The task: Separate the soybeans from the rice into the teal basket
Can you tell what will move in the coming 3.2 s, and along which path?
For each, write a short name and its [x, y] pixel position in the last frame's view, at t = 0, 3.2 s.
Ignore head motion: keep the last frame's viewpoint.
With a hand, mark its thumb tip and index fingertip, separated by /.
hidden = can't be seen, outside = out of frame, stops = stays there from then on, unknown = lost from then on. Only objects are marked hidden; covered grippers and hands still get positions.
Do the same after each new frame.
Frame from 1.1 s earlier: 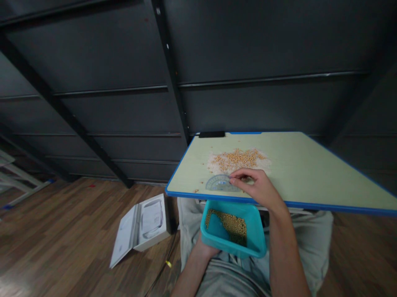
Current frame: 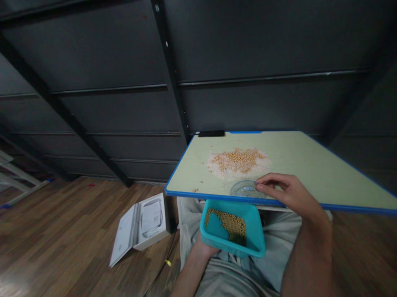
clear plastic protractor: [247, 189] [261, 162]
left hand: [219, 213]/[229, 222] [218, 221]/[225, 228]
right hand: [256, 187]/[256, 187] [268, 163]/[264, 164]

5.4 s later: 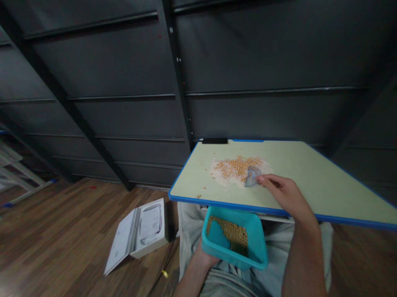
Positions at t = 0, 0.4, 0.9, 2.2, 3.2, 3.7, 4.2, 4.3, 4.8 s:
clear plastic protractor: [252, 177] [252, 176] [252, 173] [258, 175] [260, 182] [257, 180] [260, 178] [262, 178] [257, 178]
right hand: [260, 179]/[255, 182] [260, 178]/[255, 178] [262, 177]/[256, 175] [265, 174]/[260, 177] [268, 172]/[267, 182] [265, 174]/[263, 180] [270, 173]/[266, 178] [271, 172]/[268, 178] [266, 174]/[262, 179]

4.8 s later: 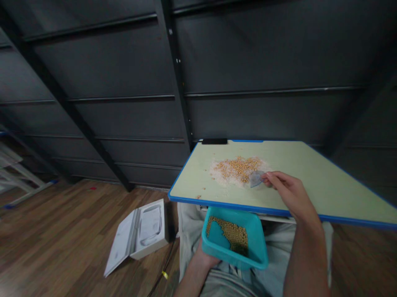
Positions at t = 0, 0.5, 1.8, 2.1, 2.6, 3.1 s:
left hand: [222, 226]/[226, 234] [221, 227]/[226, 232] [224, 228]/[229, 228] [223, 228]/[226, 234] [223, 229]/[227, 234] [224, 229]/[233, 226]

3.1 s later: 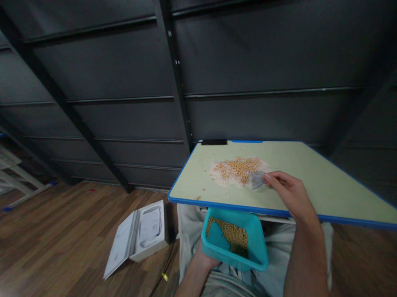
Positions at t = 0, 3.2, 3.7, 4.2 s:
clear plastic protractor: [257, 179] [251, 183] [250, 183] [248, 188]
left hand: [224, 230]/[233, 227] [222, 230]/[227, 236] [221, 229]/[227, 239] [221, 226]/[229, 242]
right hand: [264, 177]/[263, 180] [258, 184]/[258, 178] [257, 184]/[259, 179] [257, 187]/[257, 182]

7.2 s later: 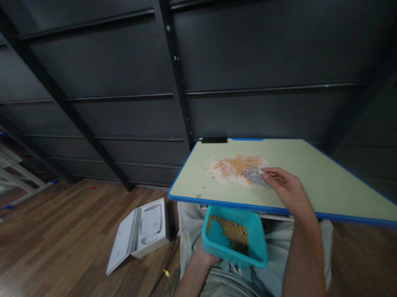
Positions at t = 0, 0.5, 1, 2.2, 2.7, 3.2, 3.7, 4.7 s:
clear plastic protractor: [256, 176] [254, 177] [252, 178] [248, 176] [243, 180] [242, 181] [240, 183] [240, 188]
right hand: [262, 174]/[262, 172] [263, 175]/[262, 172] [261, 177]/[260, 174] [257, 173]/[255, 172] [252, 178]/[250, 174] [251, 179]/[248, 176] [250, 181]/[246, 178] [249, 185]/[246, 181]

